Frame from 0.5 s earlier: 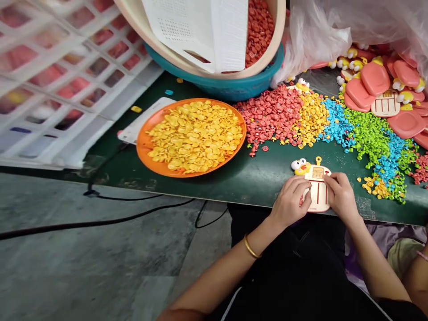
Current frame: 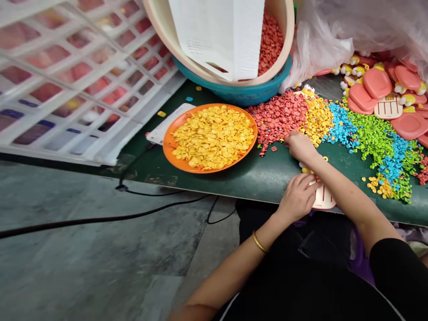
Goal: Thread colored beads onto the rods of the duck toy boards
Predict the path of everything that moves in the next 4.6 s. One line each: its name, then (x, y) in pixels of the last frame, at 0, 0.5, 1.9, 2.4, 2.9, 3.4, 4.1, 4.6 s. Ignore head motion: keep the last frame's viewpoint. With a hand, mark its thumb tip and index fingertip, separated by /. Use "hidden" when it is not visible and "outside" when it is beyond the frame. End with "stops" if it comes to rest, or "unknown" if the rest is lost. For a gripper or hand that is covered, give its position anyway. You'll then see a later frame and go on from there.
left hand: (314, 190)/(323, 181) (321, 191)/(318, 181) (318, 189)/(324, 173) (323, 196)/(314, 190) (323, 194)/(323, 178) (322, 195)/(320, 181) (322, 194)/(315, 188) (322, 194)/(315, 189)
right hand: (289, 142)/(287, 144) (335, 175)/(326, 169) (335, 168)/(333, 167) (327, 181)/(319, 181) (321, 145)/(319, 147) (335, 169)/(332, 169) (311, 145)/(308, 145) (336, 175)/(335, 178)

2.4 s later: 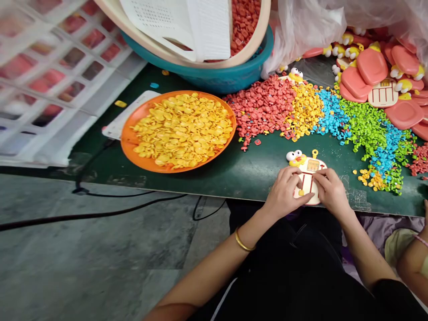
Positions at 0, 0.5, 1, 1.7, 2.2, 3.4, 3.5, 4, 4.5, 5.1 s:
left hand: (312, 193)/(302, 187) (311, 191)/(312, 174) (310, 192)/(309, 178) (311, 191)/(303, 185) (311, 191)/(303, 186) (311, 191)/(307, 178) (312, 191)/(312, 175) (311, 190)/(310, 175) (310, 187)/(308, 172) (312, 186)/(318, 171)
right hand: (315, 178)/(308, 178) (310, 139)/(307, 141) (324, 164)/(321, 164) (299, 139)/(295, 139) (325, 171)/(325, 174) (311, 156)/(306, 155) (307, 138)/(307, 139) (324, 161)/(321, 163) (317, 175)/(308, 170) (322, 163)/(316, 163)

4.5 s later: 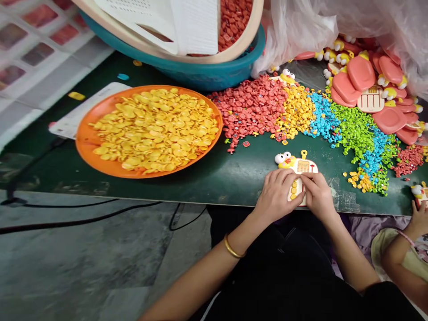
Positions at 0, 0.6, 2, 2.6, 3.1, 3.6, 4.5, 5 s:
left hand: (302, 191)/(301, 176) (304, 190)/(310, 175) (310, 195)/(309, 178) (308, 193)/(321, 180) (311, 192)/(308, 178) (312, 194)/(316, 178) (315, 197)/(314, 172) (315, 195)/(317, 170)
right hand: (310, 180)/(300, 174) (314, 167)/(308, 167) (315, 172)/(307, 171) (319, 147)/(318, 147) (315, 177)/(305, 172) (335, 154)/(332, 154) (313, 164)/(309, 164) (347, 135)/(357, 127)

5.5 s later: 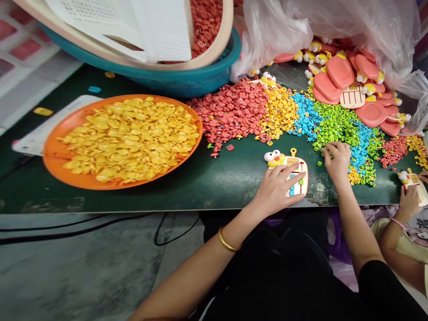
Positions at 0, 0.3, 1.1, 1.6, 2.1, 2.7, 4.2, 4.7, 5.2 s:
duck toy board, cream front and pink back: (291, 177) (290, 177) (291, 177) (291, 177) (287, 177) (287, 177) (299, 199) hidden hidden
duck toy board, cream front and pink back: (327, 86) (327, 86) (327, 86) (327, 86) (327, 86) (327, 86) (327, 86) (323, 84) (315, 98)
left hand: (302, 194)/(305, 174) (302, 195)/(306, 179) (304, 197)/(305, 174) (306, 197)/(306, 171) (296, 193)/(300, 188) (303, 181)/(300, 195) (293, 201)/(288, 188) (323, 88)/(313, 78) (318, 90)/(311, 74)
right hand: (322, 148)/(321, 143) (315, 151)/(311, 152) (307, 161)/(304, 160) (329, 170)/(324, 167) (329, 169)/(326, 169) (303, 189)/(296, 185) (314, 181)/(310, 176) unknown

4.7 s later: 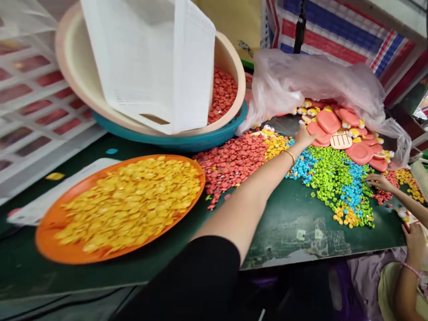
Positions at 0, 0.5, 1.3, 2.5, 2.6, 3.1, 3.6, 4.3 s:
duck toy board, cream front and pink back: (318, 133) (313, 146) (276, 238) (274, 237) (276, 234) (274, 234) (275, 234) (275, 240)
left hand: (319, 136)/(309, 128) (315, 140)/(308, 128) (278, 251)/(282, 230) (273, 246)/(274, 218) (274, 246)/(280, 219) (274, 246)/(274, 224) (279, 246)/(270, 240) (280, 248)/(280, 227)

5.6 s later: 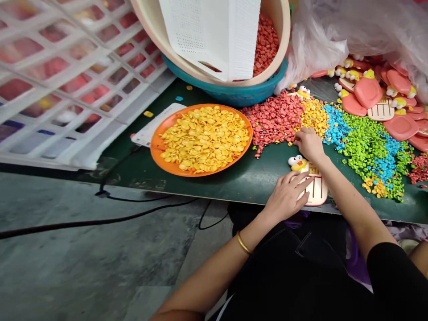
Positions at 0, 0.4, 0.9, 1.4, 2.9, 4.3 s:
left hand: (308, 193)/(314, 179) (307, 190)/(305, 175) (307, 190)/(304, 177) (304, 185)/(308, 171) (306, 187)/(304, 177) (306, 187)/(306, 181)
right hand: (296, 138)/(295, 140) (325, 165)/(320, 166) (320, 174)/(313, 173) unknown

